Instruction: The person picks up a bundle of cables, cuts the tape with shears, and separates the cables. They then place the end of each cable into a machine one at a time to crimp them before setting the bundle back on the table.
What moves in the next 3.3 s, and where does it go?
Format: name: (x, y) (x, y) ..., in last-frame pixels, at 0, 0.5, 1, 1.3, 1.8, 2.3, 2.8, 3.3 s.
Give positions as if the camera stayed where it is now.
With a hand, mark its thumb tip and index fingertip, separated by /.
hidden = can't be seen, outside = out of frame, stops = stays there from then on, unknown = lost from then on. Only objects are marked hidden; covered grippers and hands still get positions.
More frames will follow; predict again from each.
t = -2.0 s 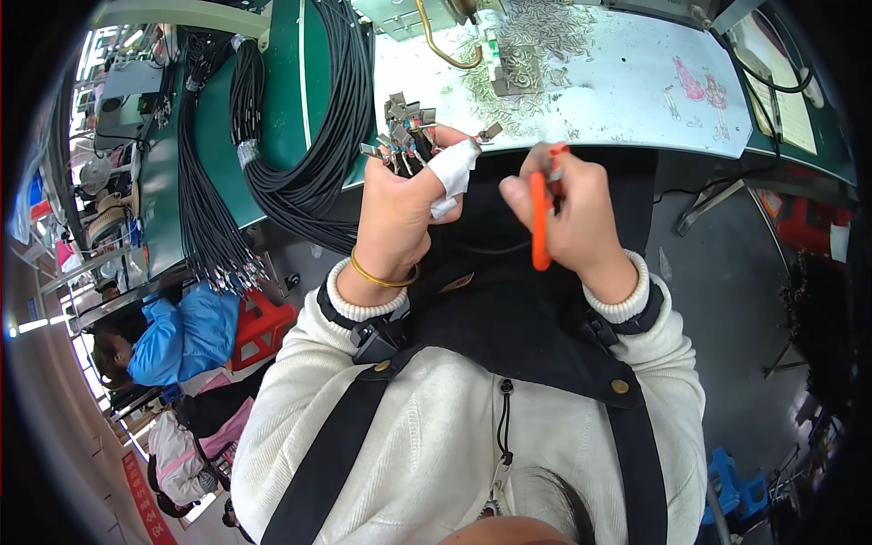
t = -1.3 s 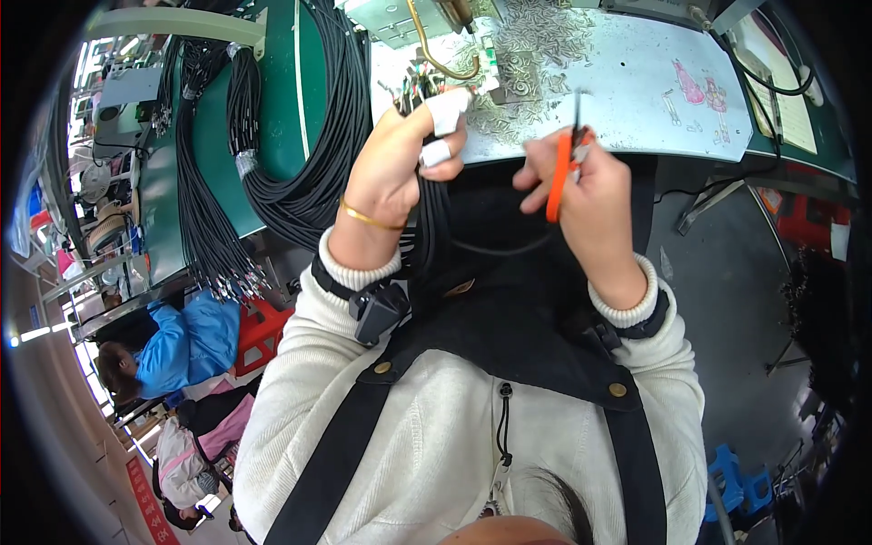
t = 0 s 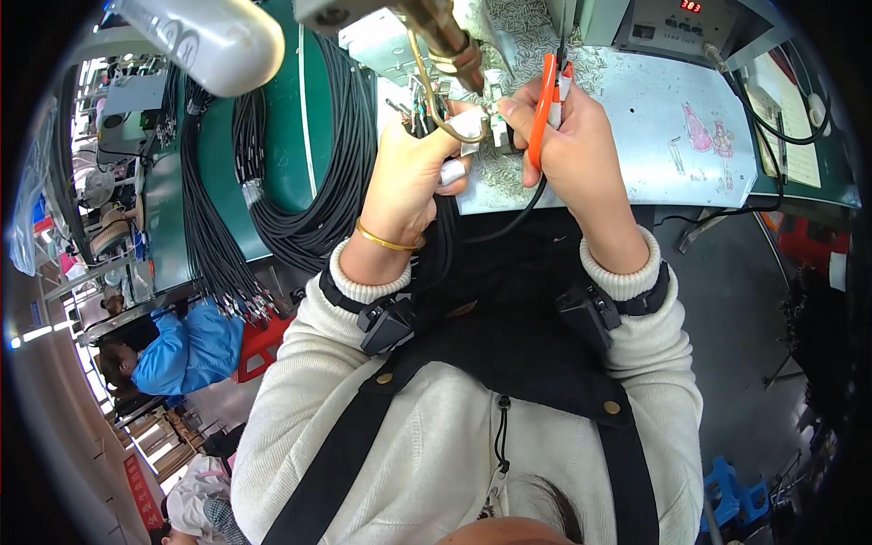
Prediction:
orange-handled shears: (552, 93) (564, 192) (556, 205) (559, 220) (557, 260) (565, 227) (510, 250) (531, 232)
bundle of black cables with metal plugs: (422, 116) (427, 201) (452, 217) (438, 217) (424, 216) (427, 221) (405, 216) (420, 151)
left hand: (472, 121)/(472, 115) (472, 212)/(474, 197) (493, 253)/(488, 227) (474, 241)/(477, 218) (461, 240)/(473, 217) (480, 236)/(474, 216) (463, 230)/(461, 217) (462, 166)/(465, 155)
right hand: (501, 106)/(516, 114) (515, 190)/(527, 184) (500, 215)/(505, 216) (529, 198)/(532, 179) (505, 237)/(502, 224) (508, 218)/(504, 212) (486, 257)/(522, 256) (497, 229)/(515, 252)

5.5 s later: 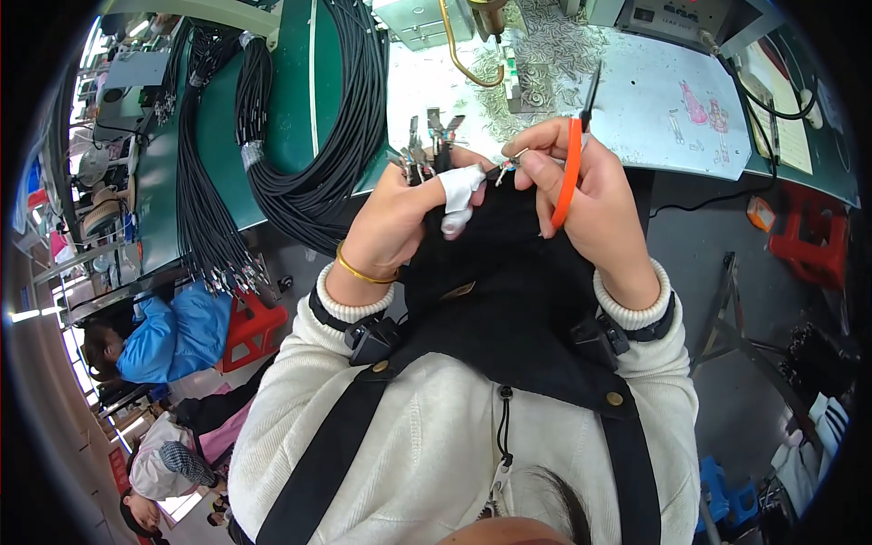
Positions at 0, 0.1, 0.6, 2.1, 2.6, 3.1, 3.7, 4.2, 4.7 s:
orange-handled shears: (575, 147) (565, 187) (539, 231) (568, 156) (547, 64) (545, 68) (572, 136) (565, 171) (552, 233)
bundle of black cables with metal plugs: (429, 154) (419, 155) (410, 163) (431, 87) (430, 63) (430, 68) (413, 146) (437, 166) (406, 162)
left hand: (479, 179)/(489, 163) (479, 182)/(485, 166) (476, 169)/(473, 158) (478, 99)/(483, 95) (483, 74)/(483, 73) (485, 77)/(479, 70) (471, 155)/(484, 142) (476, 188)/(485, 176) (471, 185)/(466, 164)
right hand: (514, 160)/(511, 151) (509, 173)/(511, 158) (504, 173)/(510, 162) (530, 153)/(540, 176) (514, 65)/(521, 76) (513, 67)/(519, 73) (559, 119)/(573, 107) (510, 172)/(522, 158) (513, 182)/(519, 169)

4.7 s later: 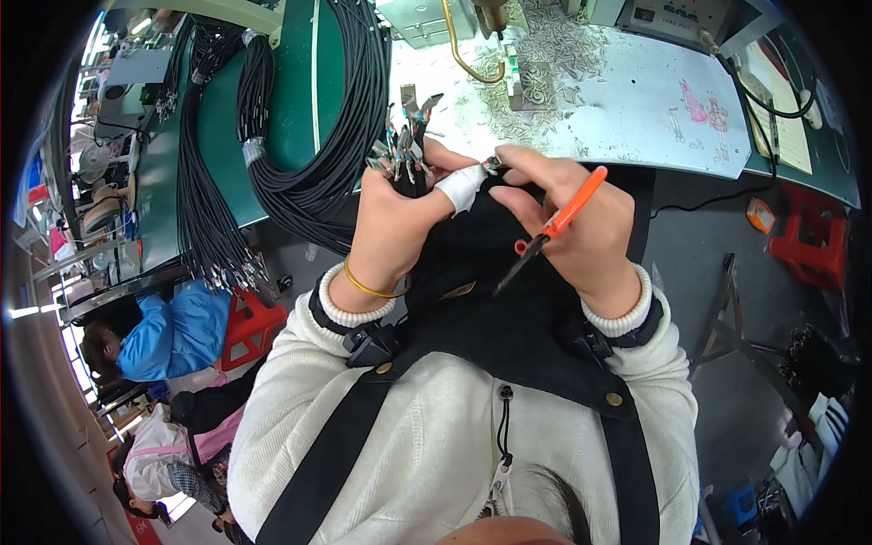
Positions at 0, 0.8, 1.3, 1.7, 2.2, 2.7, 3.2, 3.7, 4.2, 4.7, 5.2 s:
orange-handled shears: (552, 228) (577, 177) (563, 204) (517, 195) (529, 193) (549, 60) (543, 62) (558, 76) (576, 168) (570, 161) (566, 211)
bundle of black cables with metal plugs: (406, 158) (420, 143) (412, 148) (408, 147) (421, 108) (433, 62) (429, 64) (428, 74) (460, 163) (474, 182) (440, 164)
left hand: (471, 181)/(466, 160) (483, 170)/(486, 155) (479, 165)/(480, 146) (475, 164)/(476, 145) (477, 133)/(480, 121) (486, 68)/(489, 68) (482, 68)/(476, 69) (475, 85)/(484, 92) (492, 176)/(516, 181) (513, 198)/(520, 199) (485, 189)/(486, 163)
right hand: (513, 177)/(519, 164) (520, 168)/(525, 177) (519, 165)/(538, 166) (490, 204)/(533, 204) (495, 191)/(521, 212) (516, 62)/(519, 71) (514, 64)/(516, 69) (522, 74)/(526, 85) (527, 157)/(520, 124) (518, 164)/(511, 150) (523, 179)/(524, 160)

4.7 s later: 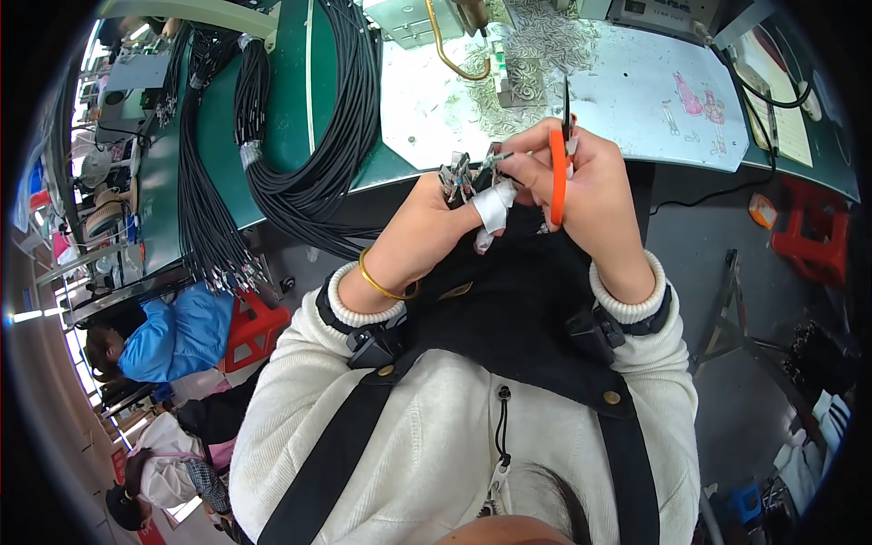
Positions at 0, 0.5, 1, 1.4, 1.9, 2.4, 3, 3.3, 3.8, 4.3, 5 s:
orange-handled shears: (561, 157) (558, 207) (572, 160) (511, 198) (541, 167) (536, 54) (534, 57) (549, 74) (552, 121) (546, 135) (537, 213)
bundle of black cables with metal plugs: (466, 180) (430, 162) (430, 163) (413, 154) (431, 85) (427, 64) (425, 63) (418, 73) (438, 147) (434, 159) (412, 142)
left hand: (505, 195)/(512, 197) (475, 187)/(476, 161) (484, 176)/(480, 160) (475, 164)/(471, 149) (478, 106)/(485, 98) (470, 67)/(477, 67) (474, 75)/(471, 68) (458, 83)/(477, 81) (470, 177)/(485, 159) (471, 163)/(470, 145) (461, 165)/(468, 147)
right hand: (509, 161)/(501, 147) (514, 176)/(514, 157) (516, 150)/(513, 160) (490, 200)/(521, 208) (505, 160)/(521, 193) (504, 56)/(510, 69) (502, 57)/(506, 66) (512, 70)/(515, 77) (496, 127)/(505, 133) (499, 128)/(496, 170) (511, 163)/(497, 135)

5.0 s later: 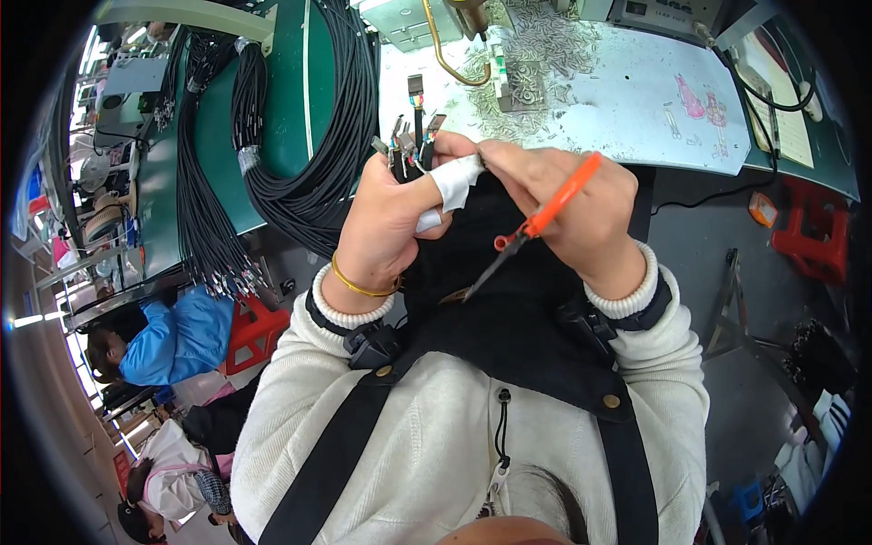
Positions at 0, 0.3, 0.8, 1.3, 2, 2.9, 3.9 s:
orange-handled shears: (538, 221) (579, 180) (511, 199) (573, 130) (539, 60) (520, 144) (566, 148)
bundle of black cables with metal plugs: (411, 150) (417, 166) (402, 156) (425, 77) (423, 68) (437, 162) (418, 184)
left hand: (461, 173)/(468, 154) (475, 167)/(468, 145) (470, 164)/(470, 147) (470, 82)/(477, 75) (473, 78)/(467, 71) (464, 159)/(475, 151) (469, 175)/(464, 151)
right hand: (512, 169)/(498, 142) (503, 170)/(503, 160) (482, 207)/(518, 206) (525, 122)/(528, 152) (501, 60)/(509, 71) (511, 135)/(525, 130) (506, 144)/(501, 149)

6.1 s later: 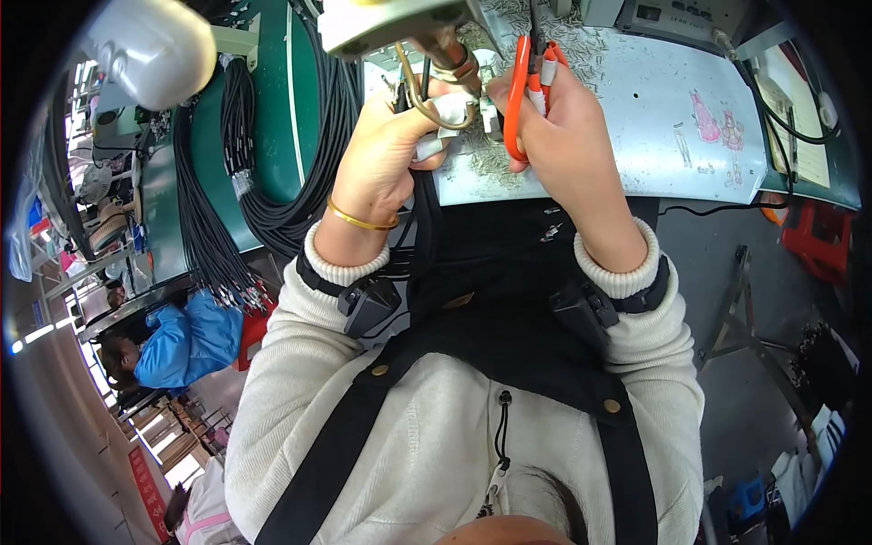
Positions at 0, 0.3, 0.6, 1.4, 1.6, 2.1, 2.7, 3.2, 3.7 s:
orange-handled shears: (529, 79) (538, 91) (583, 167) (562, 235) (521, 254) (555, 258) (558, 217) (546, 215) (562, 231)
bundle of black cables with metal plugs: hidden (411, 108) (385, 186) (426, 209) (419, 212) (431, 216) (420, 227) (444, 230) (401, 209)
right hand: (489, 86)/(496, 92) (497, 95)/(505, 105) (531, 153)/(552, 158) (513, 202)/(515, 189) (531, 219)/(500, 196) (513, 228)/(497, 224) (496, 205)/(498, 187) (504, 197)/(507, 192) (500, 222)/(518, 212)

